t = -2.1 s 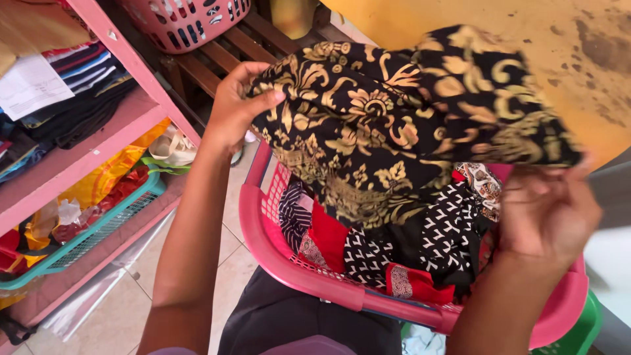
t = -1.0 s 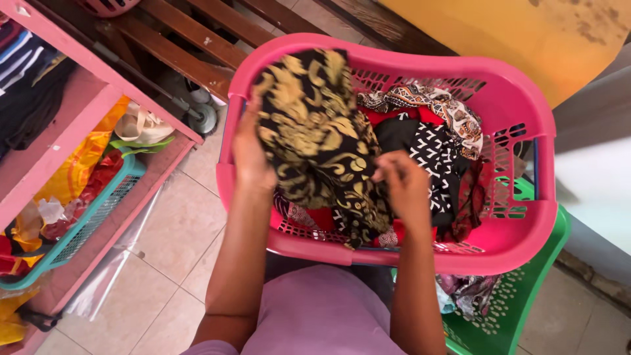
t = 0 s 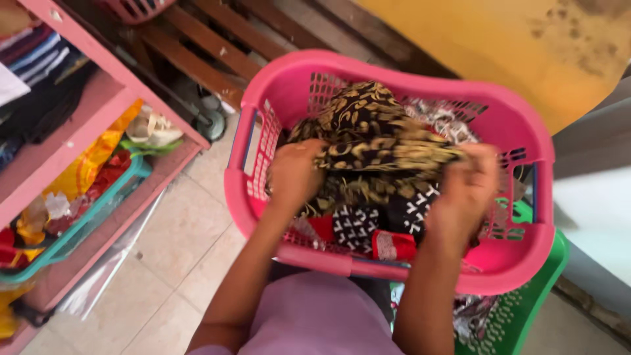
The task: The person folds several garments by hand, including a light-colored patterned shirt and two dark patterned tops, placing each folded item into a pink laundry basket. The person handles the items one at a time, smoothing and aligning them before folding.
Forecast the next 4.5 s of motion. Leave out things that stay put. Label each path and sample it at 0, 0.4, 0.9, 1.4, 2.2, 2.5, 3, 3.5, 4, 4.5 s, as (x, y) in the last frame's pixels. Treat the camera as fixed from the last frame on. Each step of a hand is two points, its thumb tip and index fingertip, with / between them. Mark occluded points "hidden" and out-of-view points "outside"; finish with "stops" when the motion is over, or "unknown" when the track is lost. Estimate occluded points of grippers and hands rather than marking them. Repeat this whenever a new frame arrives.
black and gold floral garment: (367, 153) (344, 170) (386, 197) (342, 187) (404, 193) (399, 196) (344, 153) (378, 151) (411, 113) (388, 149)
left hand: (318, 169)/(327, 142) (311, 146)/(310, 110) (354, 183)/(341, 158) (302, 117)/(330, 118) (364, 193)/(348, 144) (347, 155)/(349, 138) (339, 161)/(332, 135) (335, 161)/(295, 104) (315, 182)/(326, 167) (348, 160)/(340, 155)
right hand: (449, 162)/(459, 155) (374, 188)/(412, 155) (461, 187)/(441, 134) (408, 152)/(450, 114) (489, 178)/(468, 163) (462, 156)/(458, 148) (343, 184)/(356, 167) (461, 139)/(460, 145) (588, 168)/(571, 175) (443, 140)/(482, 109)

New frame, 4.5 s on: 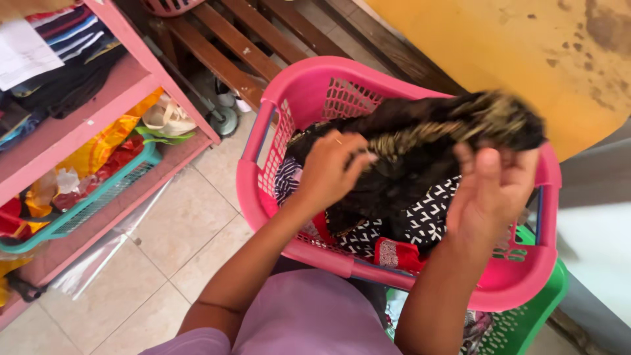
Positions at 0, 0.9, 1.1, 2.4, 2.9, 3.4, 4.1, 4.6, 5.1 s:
black and gold floral garment: (414, 148) (364, 138) (301, 126) (404, 133) (403, 167) (364, 200) (354, 144) (381, 158) (377, 174)
left hand: (371, 155)/(363, 149) (311, 94)/(299, 73) (217, 48)/(214, 24) (354, 174)/(359, 107) (367, 186)/(368, 160) (330, 127)/(341, 150) (351, 138)/(357, 96) (342, 163)/(356, 161) (341, 135)/(353, 136)
right hand: (474, 143)/(516, 118) (390, 169)/(435, 105) (363, 203)/(369, 164) (348, 174)/(396, 115) (419, 181)/(420, 144) (404, 186)/(403, 158) (373, 167)/(364, 151) (436, 138)/(419, 128) (466, 171)/(466, 159)

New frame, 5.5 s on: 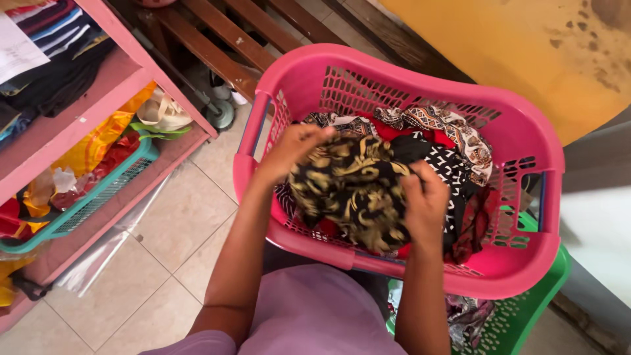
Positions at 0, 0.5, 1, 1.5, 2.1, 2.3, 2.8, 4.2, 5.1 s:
black and gold floral garment: (353, 187) (379, 200) (372, 168) (352, 150) (378, 147) (416, 144) (402, 169) (396, 174) (421, 184)
left hand: (330, 134)/(326, 151) (362, 174)/(362, 144) (326, 129)/(335, 121) (293, 122)/(331, 125) (307, 145)/(306, 123) (293, 123)/(293, 102) (360, 163)/(347, 151) (315, 146)/(301, 120) (382, 158)/(381, 153)
right hand: (398, 175)/(399, 180) (430, 157)/(425, 175) (395, 169)/(412, 168) (366, 172)/(375, 173) (461, 167)/(453, 169) (561, 174)/(542, 174) (465, 162)/(461, 161) (501, 160)/(525, 124) (504, 173)/(524, 166)

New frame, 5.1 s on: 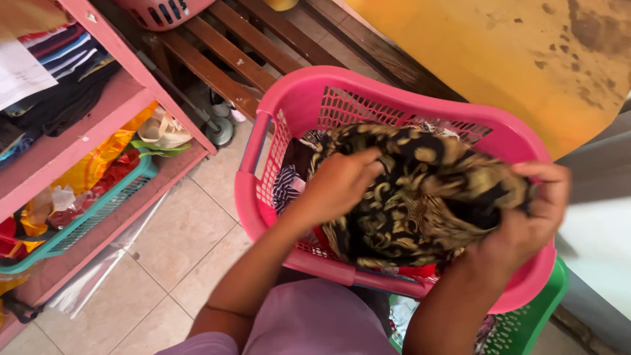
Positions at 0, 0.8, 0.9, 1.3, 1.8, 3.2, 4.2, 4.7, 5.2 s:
black and gold floral garment: (419, 195) (385, 177) (403, 181) (413, 138) (475, 147) (359, 172) (381, 211) (367, 191) (484, 236)
left hand: (381, 170)/(380, 166) (326, 161)/(318, 71) (382, 225)/(373, 123) (306, 123)/(313, 112) (369, 208)/(355, 117) (349, 236)/(358, 171) (350, 234)/(357, 174) (351, 208)/(323, 158) (411, 305)/(437, 256)
right hand: (497, 183)/(516, 176) (467, 175)/(469, 160) (492, 155)/(480, 138) (498, 193)/(518, 125) (569, 153)/(570, 119) (381, 217)/(395, 193) (388, 232)/(409, 198) (406, 230)/(404, 210) (499, 283)/(519, 271)

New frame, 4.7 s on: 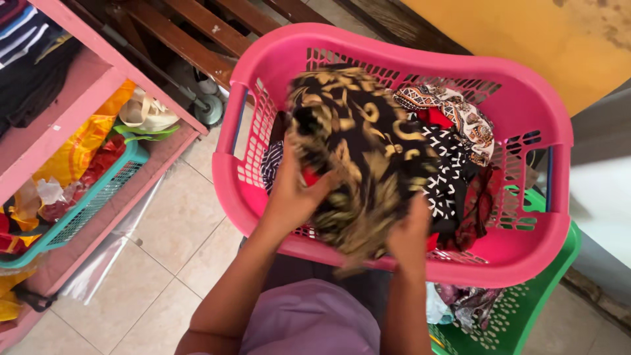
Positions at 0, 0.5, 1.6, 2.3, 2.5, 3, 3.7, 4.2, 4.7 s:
black and gold floral garment: (360, 158) (491, 200) (417, 280) stops
white, orange and black patterned garment: (456, 110) (456, 110) (456, 110) (456, 110) (456, 110) (327, 81) (268, 40) outside hidden
left hand: (340, 179)/(305, 123) (410, 278)/(437, 226) (443, 281)/(456, 223) (351, 180)/(362, 157) (361, 151)/(378, 123) (334, 115)/(334, 87) (328, 32)/(337, 44) outside (107, 13)/outside
right hand: (404, 198)/(401, 177) (508, 250)/(530, 237) (491, 244)/(515, 230) (350, 178)/(352, 167) (375, 160)/(381, 149) (350, 183)/(329, 147) (360, 130)/(383, 87) (435, 157)/(436, 115) (375, 111)/(380, 94)

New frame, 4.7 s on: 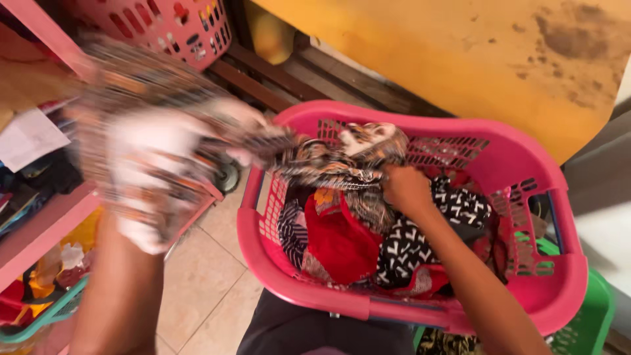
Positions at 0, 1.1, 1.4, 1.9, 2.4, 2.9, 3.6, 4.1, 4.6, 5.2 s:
white, orange and black patterned garment: (222, 143) (270, 79) (285, 113) (270, 177) (275, 179) (317, 193) (332, 181) (343, 185) (312, 192) (313, 188)
left hand: (187, 122)/(168, 92) (206, 25)/(241, 15) (266, 71)/(292, 71) (296, 123)/(311, 125) (275, 100)/(291, 116) (362, 173)/(346, 123) (335, 134)/(314, 126) (315, 162)/(321, 150) (325, 188)/(321, 151) (341, 161)/(353, 148)
right hand: (386, 181)/(388, 166) (433, 86)/(438, 53) (401, 96)/(399, 32) (355, 151)/(344, 127) (342, 178)/(357, 130) (370, 142)/(372, 134) (399, 134)/(389, 128) (433, 137)/(437, 116) (390, 150)/(378, 147) (344, 203)/(343, 183)

